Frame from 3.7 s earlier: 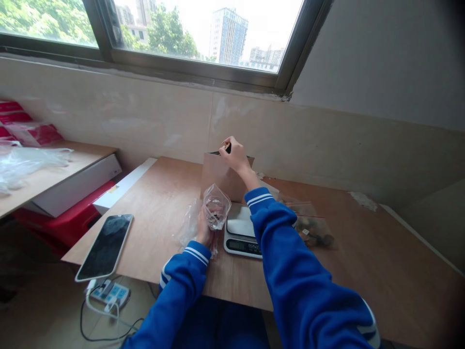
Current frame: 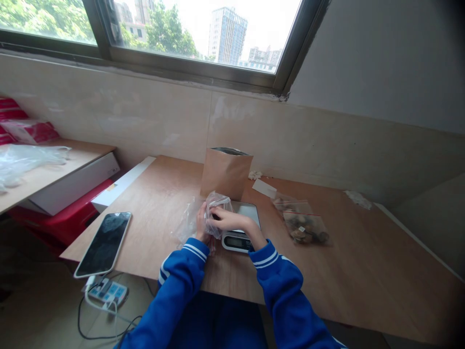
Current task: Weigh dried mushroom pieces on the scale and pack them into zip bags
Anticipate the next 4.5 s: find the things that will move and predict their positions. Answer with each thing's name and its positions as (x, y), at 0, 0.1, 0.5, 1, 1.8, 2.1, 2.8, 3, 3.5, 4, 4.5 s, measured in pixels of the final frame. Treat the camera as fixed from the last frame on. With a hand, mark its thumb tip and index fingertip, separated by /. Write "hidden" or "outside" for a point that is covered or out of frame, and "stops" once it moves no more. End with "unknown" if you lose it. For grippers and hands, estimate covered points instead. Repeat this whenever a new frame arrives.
clear zip bag: hidden hidden hidden hidden (210, 208) (210, 208) (216, 213) (234, 212) (225, 216) (199, 223) (199, 223)
clear zip bag: (307, 230) (307, 230) (307, 230) (307, 230) (307, 230) (307, 230) (307, 230) (307, 230) (307, 230) (307, 230) (317, 232)
handful of dried mushroom pieces: (215, 217) (216, 220) (213, 215) (219, 198) (225, 151) (225, 150) hidden hidden hidden hidden hidden
handful of dark dried mushroom pieces: (308, 234) (308, 234) (308, 234) (308, 234) (308, 234) (308, 234) (308, 234) (308, 234) (308, 234) (308, 234) (325, 238)
right hand: (208, 222)/(208, 221) (207, 230)/(206, 221) (208, 225)/(208, 220) (216, 204)/(213, 196) (220, 152)/(225, 152) (221, 153)/(226, 143) (223, 196)/(219, 193) (251, 189)/(246, 186) (231, 230)/(234, 221) (288, 231)/(290, 225) (298, 236)/(295, 233)

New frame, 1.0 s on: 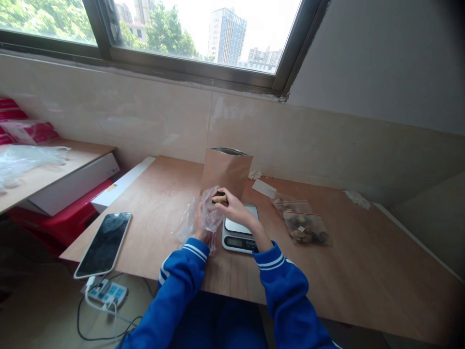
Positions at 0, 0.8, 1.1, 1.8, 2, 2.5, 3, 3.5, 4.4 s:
clear zip bag: hidden (210, 209) (210, 208) (215, 213) (233, 211) (224, 216) (196, 222) stops
clear zip bag: (307, 229) (307, 229) (307, 229) (307, 229) (307, 229) (307, 229) (307, 229) (316, 232) (293, 304)
handful of dried mushroom pieces: (219, 198) (225, 151) (225, 151) hidden hidden hidden hidden hidden hidden
handful of dark dried mushroom pieces: (308, 233) (308, 233) (308, 233) (308, 233) (308, 233) (308, 233) (308, 233) (325, 238) (290, 322)
right hand: (216, 204)/(214, 197) (220, 152)/(225, 152) (221, 154)/(226, 144) (223, 197)/(219, 194) (251, 189)/(246, 186) (232, 230)/(235, 221) (288, 231)/(290, 225) (298, 237)/(295, 233) (285, 244)/(292, 233)

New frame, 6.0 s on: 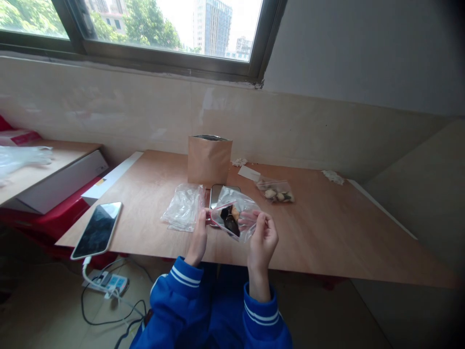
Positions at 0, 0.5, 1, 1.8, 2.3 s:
clear zip bag: (234, 215) (225, 202) (204, 191) (199, 190) (197, 191)
handful of dark dried mushroom pieces: (231, 219) (219, 202) (205, 192) (200, 176) (196, 164)
left hand: (203, 209)/(215, 217) (212, 192)/(220, 195) (207, 193)/(210, 193) (201, 192)/(204, 191) (194, 191)/(201, 189)
right hand: (261, 213)/(253, 213) (246, 207)/(247, 203) (202, 197)/(206, 187) (203, 191)/(205, 186) (201, 179)/(206, 172)

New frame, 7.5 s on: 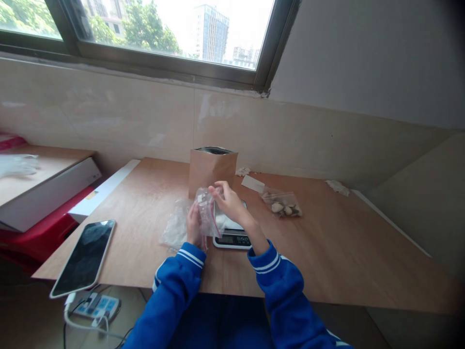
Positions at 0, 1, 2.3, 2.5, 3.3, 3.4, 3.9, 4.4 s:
clear zip bag: (208, 212) (193, 236) stops
clear zip bag: (283, 206) (286, 206) (226, 228) (226, 229) (227, 239) (237, 244) (229, 237) (208, 218)
handful of pale dried mushroom pieces: hidden hidden hidden hidden hidden hidden (221, 236) (209, 217)
left hand: (200, 204)/(204, 200) (195, 221)/(197, 207) unknown
right hand: (213, 188)/(214, 187) (274, 210)/(278, 202) (232, 244)/(228, 240) (234, 243)/(229, 242) (248, 240)/(243, 245) (260, 238)/(256, 244) (255, 236)/(250, 237) (213, 212)/(209, 204)

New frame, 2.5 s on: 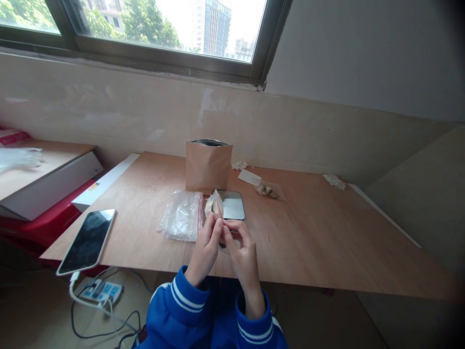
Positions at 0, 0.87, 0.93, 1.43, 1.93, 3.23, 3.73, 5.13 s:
clear zip bag: (217, 213) (217, 223) (227, 227) (220, 222) (202, 206) (195, 207) (195, 204) (193, 203)
handful of pale dried mushroom pieces: hidden hidden hidden (214, 223) (203, 204) (203, 200) (214, 166) hidden
handful of pale dried mushroom pieces: hidden hidden hidden (210, 211) hidden hidden (191, 210) (190, 209)
right hand: (225, 228)/(220, 227) (238, 226)/(234, 230) (250, 224)/(247, 230) (245, 222)/(241, 223) (206, 200)/(203, 193) (192, 203)/(191, 196) (208, 157)/(210, 157) (206, 136)/(206, 140)

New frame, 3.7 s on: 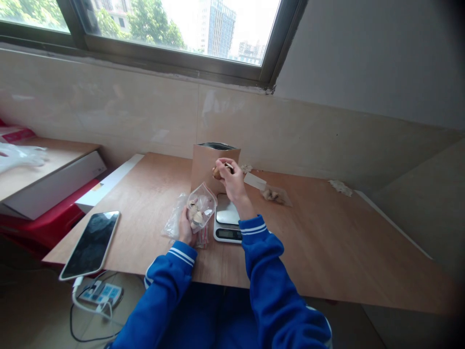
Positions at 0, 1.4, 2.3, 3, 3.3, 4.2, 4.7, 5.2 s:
handful of pale dried mushroom pieces: (195, 214) (194, 213) (197, 214) (200, 214) (203, 204) (210, 141) (205, 145) (209, 142)
right hand: (216, 161)/(217, 161) (214, 139)/(213, 143) (198, 231)/(200, 216) (204, 225)/(200, 222) (204, 215)/(200, 211) (210, 143)/(211, 142) (208, 150)/(214, 157) (220, 163)/(217, 164)

